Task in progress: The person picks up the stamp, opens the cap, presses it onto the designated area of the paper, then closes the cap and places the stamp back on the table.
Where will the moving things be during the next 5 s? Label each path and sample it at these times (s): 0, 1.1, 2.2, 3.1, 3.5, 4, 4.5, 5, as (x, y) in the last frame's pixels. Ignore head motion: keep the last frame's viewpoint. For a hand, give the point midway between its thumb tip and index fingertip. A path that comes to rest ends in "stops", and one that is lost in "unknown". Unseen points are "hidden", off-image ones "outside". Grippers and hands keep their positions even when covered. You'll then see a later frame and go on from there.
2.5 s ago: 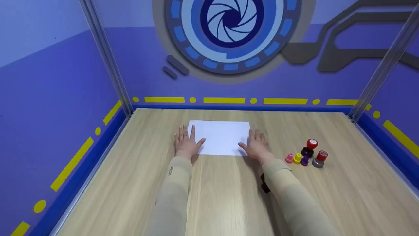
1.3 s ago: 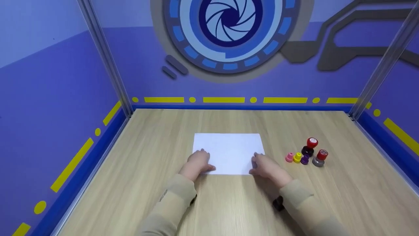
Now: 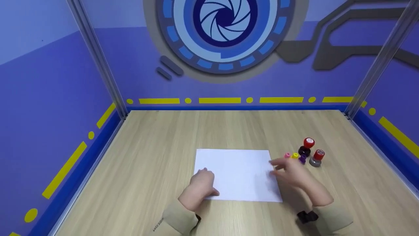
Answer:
red and gray stamp: (318, 157) (317, 157) (321, 151) (273, 152) (254, 163) (250, 167) (250, 166) (251, 153)
gray stamp cap: (315, 163) (314, 163) (315, 156) (265, 157) (247, 168) (240, 170) (240, 170) (231, 165)
left hand: (216, 188) (220, 180) (219, 182) (220, 182) (240, 168) (246, 172) (245, 172) (237, 166)
right hand: (273, 170) (318, 152) (323, 148) (278, 150) (260, 161) (255, 165) (257, 163) (255, 151)

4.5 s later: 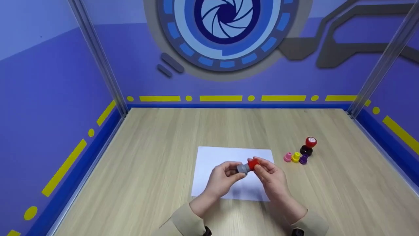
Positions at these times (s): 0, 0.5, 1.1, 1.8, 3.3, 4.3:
red and gray stamp: (251, 165) (252, 152) (240, 155) stops
gray stamp cap: (240, 169) (232, 164) (229, 163) stops
left hand: (246, 172) (238, 166) (235, 165) stops
right hand: (258, 162) (256, 151) (242, 153) stops

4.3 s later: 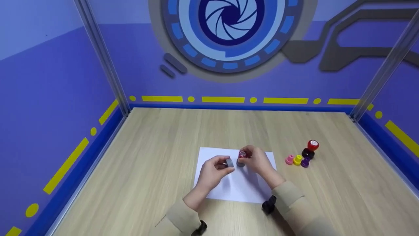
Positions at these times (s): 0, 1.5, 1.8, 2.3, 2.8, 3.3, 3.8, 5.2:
red and gray stamp: (242, 158) (241, 160) (241, 160) (263, 147) (340, 143) (353, 165) stops
gray stamp cap: (230, 163) (231, 162) (231, 163) (255, 152) (332, 146) (346, 170) stops
left hand: (235, 165) (237, 165) (237, 165) (226, 173) unknown
right hand: (242, 157) (245, 160) (244, 161) (268, 148) (343, 141) (356, 163) (355, 164) (315, 139)

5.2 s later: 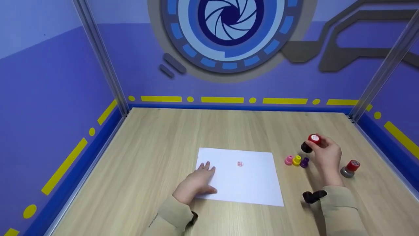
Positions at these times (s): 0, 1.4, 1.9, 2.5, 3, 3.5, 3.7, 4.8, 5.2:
red and black stamp: (312, 142) (244, 156) (243, 156) (242, 156) (242, 156) (265, 143) (266, 147) (262, 159) (262, 159)
black stamp cap: (306, 149) (232, 161) (231, 162) (230, 161) (230, 161) (228, 161) stops
left hand: (217, 181) (237, 165) (236, 165) (236, 165) (236, 166) (233, 165) stops
right hand: (314, 139) (249, 154) (248, 155) (248, 155) (248, 154) (269, 142) (270, 144) (263, 156) (262, 157)

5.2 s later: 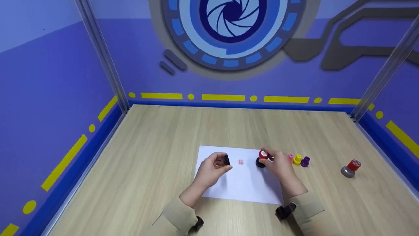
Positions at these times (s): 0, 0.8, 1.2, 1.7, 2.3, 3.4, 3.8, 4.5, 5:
red and black stamp: (263, 158) (263, 158) (262, 158) (262, 158) (263, 157) (245, 155) (243, 156) (243, 157) (255, 148)
black stamp cap: (227, 160) (226, 160) (226, 160) (225, 159) (225, 159) (230, 159) (231, 160) (231, 161) (243, 153)
left hand: (232, 163) (231, 163) (231, 163) (230, 163) (231, 162) (235, 163) (236, 164) (236, 164) (225, 170)
right hand: (263, 156) (263, 155) (263, 155) (263, 155) (264, 154) (252, 153) (249, 154) (248, 155) (261, 147)

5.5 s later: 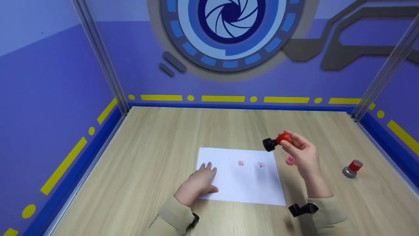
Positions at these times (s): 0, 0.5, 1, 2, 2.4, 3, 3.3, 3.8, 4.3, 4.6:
red and black stamp: (279, 140) (326, 138) (335, 154) stops
black stamp cap: (266, 146) (315, 144) (328, 161) (329, 164) stops
small purple stamp: (306, 162) (306, 162) (306, 162) (306, 162) (306, 162) (305, 162) (307, 159) (309, 146) (285, 145) (269, 150)
right hand: (285, 138) (329, 136) (337, 150) (335, 143) (311, 154) (306, 161) (309, 157) (312, 144) (288, 144) (272, 150)

